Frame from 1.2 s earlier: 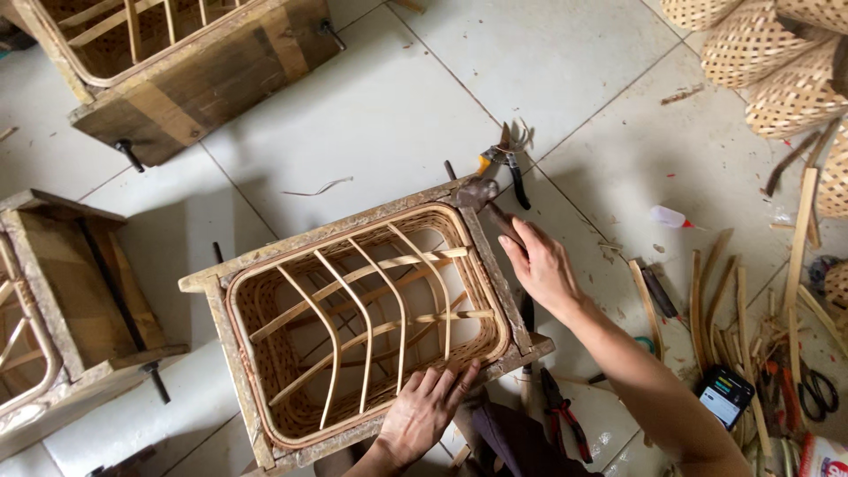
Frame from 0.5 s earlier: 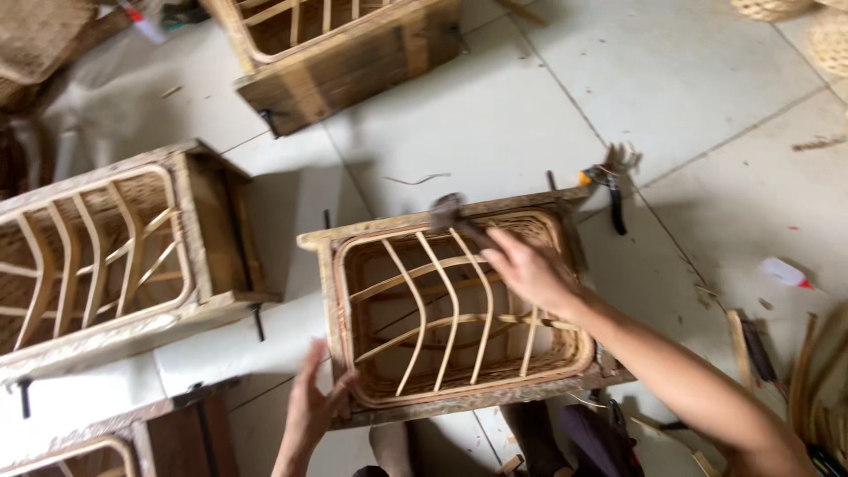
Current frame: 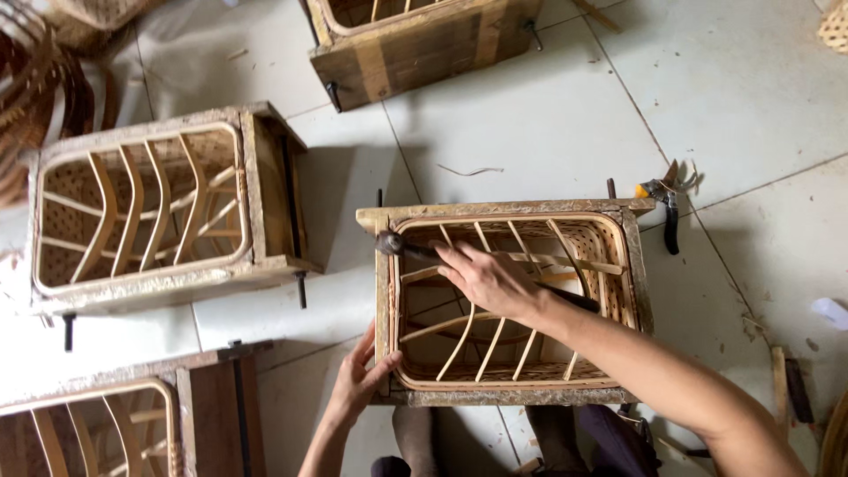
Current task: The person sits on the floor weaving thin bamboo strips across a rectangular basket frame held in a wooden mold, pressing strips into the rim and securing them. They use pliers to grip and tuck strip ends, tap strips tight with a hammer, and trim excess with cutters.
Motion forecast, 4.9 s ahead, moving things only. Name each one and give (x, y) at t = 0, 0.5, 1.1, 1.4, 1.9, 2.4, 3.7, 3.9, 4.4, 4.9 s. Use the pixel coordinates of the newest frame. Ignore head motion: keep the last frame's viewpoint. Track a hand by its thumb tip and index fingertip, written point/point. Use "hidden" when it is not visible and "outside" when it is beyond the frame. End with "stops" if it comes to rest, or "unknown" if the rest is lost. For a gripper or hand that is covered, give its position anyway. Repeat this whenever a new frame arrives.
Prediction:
dark-handled hammer: (480, 270) (485, 330) (499, 282) (508, 251) (505, 256) (480, 255) (739, 343) (721, 334) stops
red-handled pliers: outside outside outside outside outside outside outside outside outside (470, 278)
left hand: (398, 358)/(378, 319) (364, 337)/(375, 319) (397, 356)/(379, 323) (399, 356)/(380, 322) (397, 357)/(378, 324) (391, 353)/(372, 322) unknown
right hand: (445, 269)/(431, 241) (449, 334)/(434, 310) (458, 284)/(450, 263) (469, 244)/(464, 220) (465, 248)/(460, 221) (435, 247)/(424, 223) (645, 410)/(675, 381) outside/(656, 469) (665, 472)/(662, 453) (465, 293)/(471, 293)

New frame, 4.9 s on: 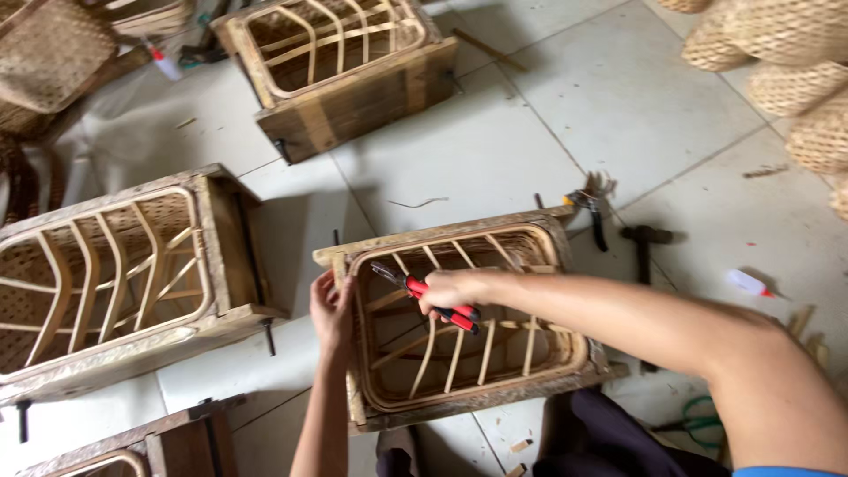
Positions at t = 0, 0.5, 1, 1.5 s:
right hand: (427, 313)/(433, 313) (413, 294)/(424, 294) stops

